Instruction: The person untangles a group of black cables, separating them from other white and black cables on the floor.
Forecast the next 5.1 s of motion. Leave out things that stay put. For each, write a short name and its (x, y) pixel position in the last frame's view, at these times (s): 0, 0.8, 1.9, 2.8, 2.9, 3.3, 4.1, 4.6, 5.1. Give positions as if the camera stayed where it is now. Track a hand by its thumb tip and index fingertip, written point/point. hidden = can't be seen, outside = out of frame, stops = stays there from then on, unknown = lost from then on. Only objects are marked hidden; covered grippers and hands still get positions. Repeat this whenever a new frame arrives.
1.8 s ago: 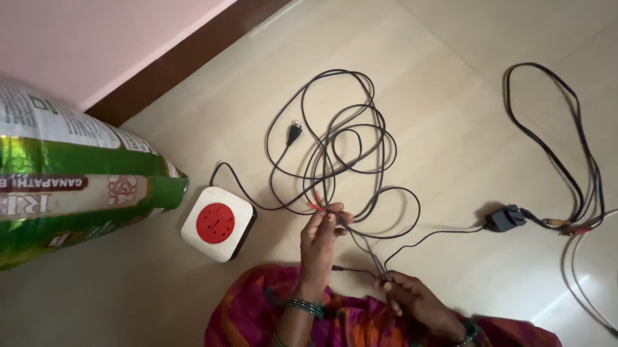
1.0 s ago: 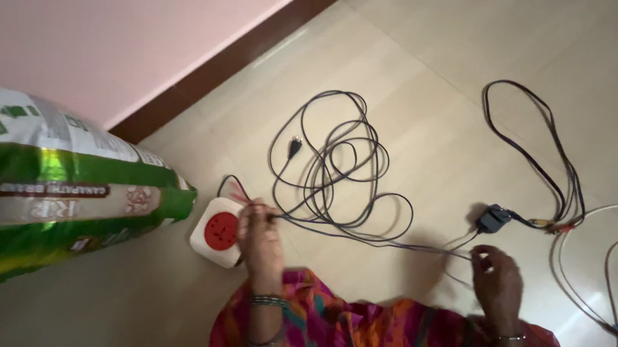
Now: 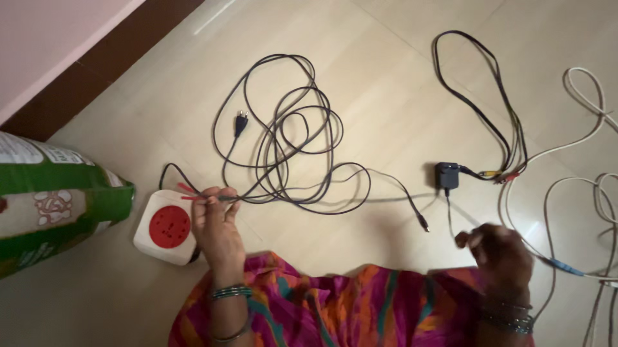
left hand: (212, 197)/(214, 191) (314, 225)/(325, 226) (303, 216)/(314, 215) (216, 196)/(219, 189) (221, 196)/(211, 186) (352, 243)/(354, 223) (271, 199)/(271, 195) (329, 232)/(337, 210) (347, 242)/(349, 236)
right hand: (506, 231)/(485, 234) (339, 257)/(339, 233) (338, 260)/(339, 232) (383, 240)/(373, 240) (388, 232)/(380, 231) (363, 242)/(360, 233) (373, 234)/(371, 227) (365, 240)/(359, 231) (360, 238)/(359, 226)

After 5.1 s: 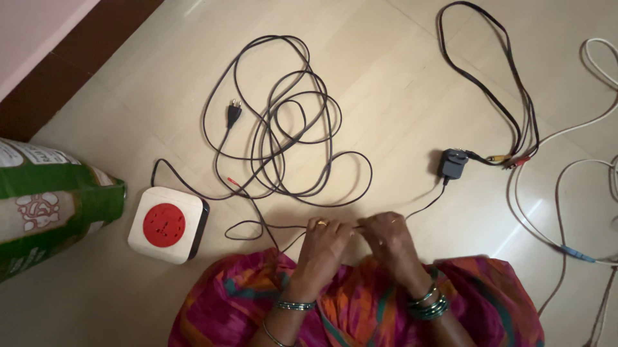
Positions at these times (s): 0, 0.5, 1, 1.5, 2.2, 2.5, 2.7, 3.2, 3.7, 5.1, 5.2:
black power adapter with thin red-tipped cable: (453, 164) (449, 167) (448, 167) (445, 167) (427, 176) (427, 177) (429, 178) (426, 177) (428, 175) stops
left hand: (347, 236)/(349, 229) (343, 221)/(339, 224) (351, 233)/(353, 227) (350, 223)/(351, 221) (341, 218)/(348, 210) (339, 217)/(344, 211) (338, 216)/(341, 210) (327, 210)/(328, 199) (326, 205)/(327, 195) (327, 168)/(329, 165) (329, 169)/(330, 165)
right hand: (361, 231)/(359, 219) (371, 221)/(364, 235) (375, 215)/(362, 210) (366, 223)/(360, 223) (353, 232)/(348, 232) (377, 217)/(374, 210) (397, 207)/(392, 203) (407, 203)/(405, 197) (387, 207)/(384, 196) (350, 170)/(344, 152) (351, 169)/(345, 152)

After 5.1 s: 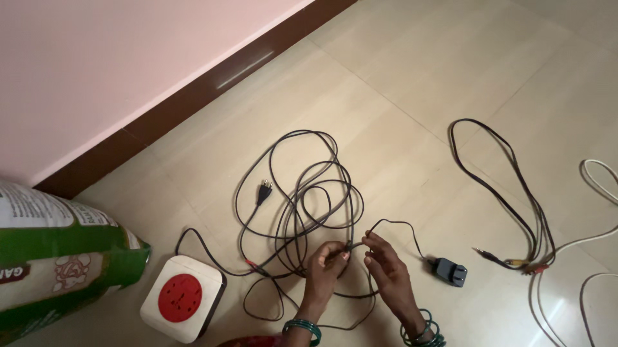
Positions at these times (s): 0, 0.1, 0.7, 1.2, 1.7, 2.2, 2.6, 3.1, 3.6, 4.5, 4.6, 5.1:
black power adapter with thin red-tipped cable: (449, 272) (450, 271) (446, 273) (442, 269) (435, 272) (444, 271) (442, 271) (443, 272) (442, 273) (432, 263) (431, 267) (438, 281)
left hand: (346, 254)/(347, 250) (347, 254)/(349, 250) (364, 274)/(350, 246) (337, 264)/(337, 258) (327, 258)/(325, 251) (354, 288)/(347, 289) (307, 248)/(292, 230) (295, 247)/(293, 243) (302, 243)/(314, 236) (182, 255)/(189, 247) (171, 261)/(176, 252) (278, 242)/(278, 232)
right hand: (368, 259)/(363, 240) (369, 258)/(364, 240) (367, 260)/(364, 250) (480, 241)/(485, 236) (444, 250)/(466, 230) (368, 287)/(350, 262) (378, 265)/(374, 259) (388, 260)/(380, 256) (359, 284)/(357, 270) (428, 256)/(429, 250) (432, 258)/(434, 251) (461, 264)/(453, 257)

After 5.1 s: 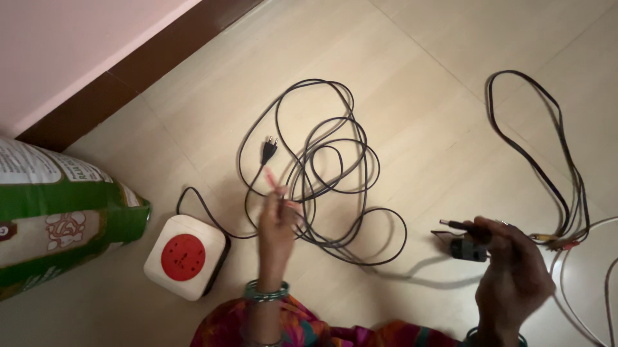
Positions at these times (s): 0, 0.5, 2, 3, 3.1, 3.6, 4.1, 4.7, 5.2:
black power adapter with thin red-tipped cable: (467, 249) (421, 235) (468, 221) (471, 218) stops
left hand: (291, 200)/(290, 189) (413, 306)/(394, 250) (328, 228)/(331, 222) (367, 246)/(378, 282) (362, 230)/(393, 247) (308, 213)/(322, 195) (275, 202)/(279, 194) (338, 226)/(351, 222) (351, 228)/(365, 224)
right hand: (498, 233)/(488, 225) (446, 233)/(445, 221) (454, 233)/(468, 205) (443, 235)/(435, 225) (440, 241)/(433, 233) (459, 249)/(454, 238) (532, 233)/(527, 228) (386, 259)/(387, 229) (381, 253)/(369, 252)

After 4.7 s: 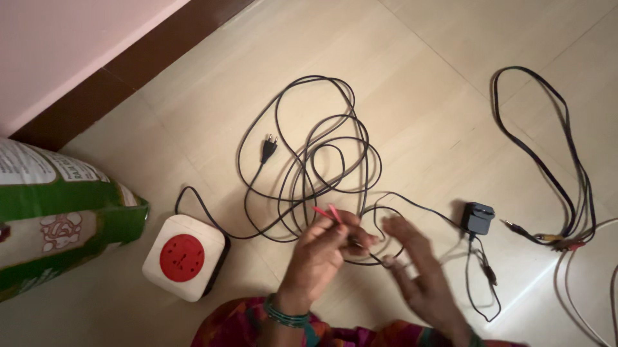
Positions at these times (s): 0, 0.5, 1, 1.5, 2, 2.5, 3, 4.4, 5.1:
black power adapter with thin red-tipped cable: (477, 218) (477, 218) (476, 217) (481, 217) (481, 216) (484, 218) (484, 219) (456, 222) (468, 192)
left hand: (340, 226)/(353, 221) (353, 228)/(367, 223) (368, 243)/(374, 242) (280, 206)/(289, 205) (187, 207)/(193, 203) (391, 263)/(386, 220) (362, 247)/(355, 241) (358, 234)/(354, 232) (356, 229)/(349, 237)
right hand: (388, 259)/(389, 228) (383, 253)/(371, 251) (381, 254)/(368, 251) (383, 268)/(377, 256) (493, 248)/(486, 242) (405, 262)/(399, 249) (410, 258)/(403, 247) (440, 238)/(436, 229) (463, 214)/(463, 208)

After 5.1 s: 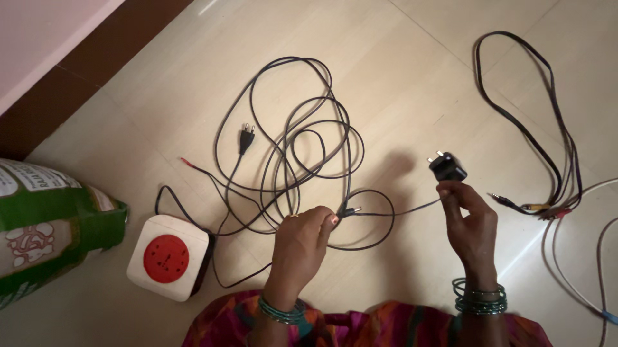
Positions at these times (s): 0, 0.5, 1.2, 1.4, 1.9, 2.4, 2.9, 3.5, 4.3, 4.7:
black power adapter with thin red-tipped cable: (447, 168) (433, 169) (427, 179) (425, 181) (435, 180) (439, 180) (438, 181) (441, 180) stops
left hand: (336, 215)/(329, 223) (332, 217)/(326, 226) (340, 219)/(335, 225) (344, 221)/(339, 225) (344, 224)/(341, 229) (348, 226)/(345, 228) (342, 226)/(334, 226) (311, 213)/(311, 208) (346, 232)/(352, 241) (321, 218)/(333, 226)
right hand: (444, 191)/(445, 185) (426, 198)/(426, 185) (439, 204)/(437, 195) (428, 191)/(439, 182) (445, 191)/(451, 187) (365, 234)/(363, 209) (431, 205)/(429, 193) (553, 208)/(548, 204) (391, 226)/(388, 217) (444, 203)/(446, 198)

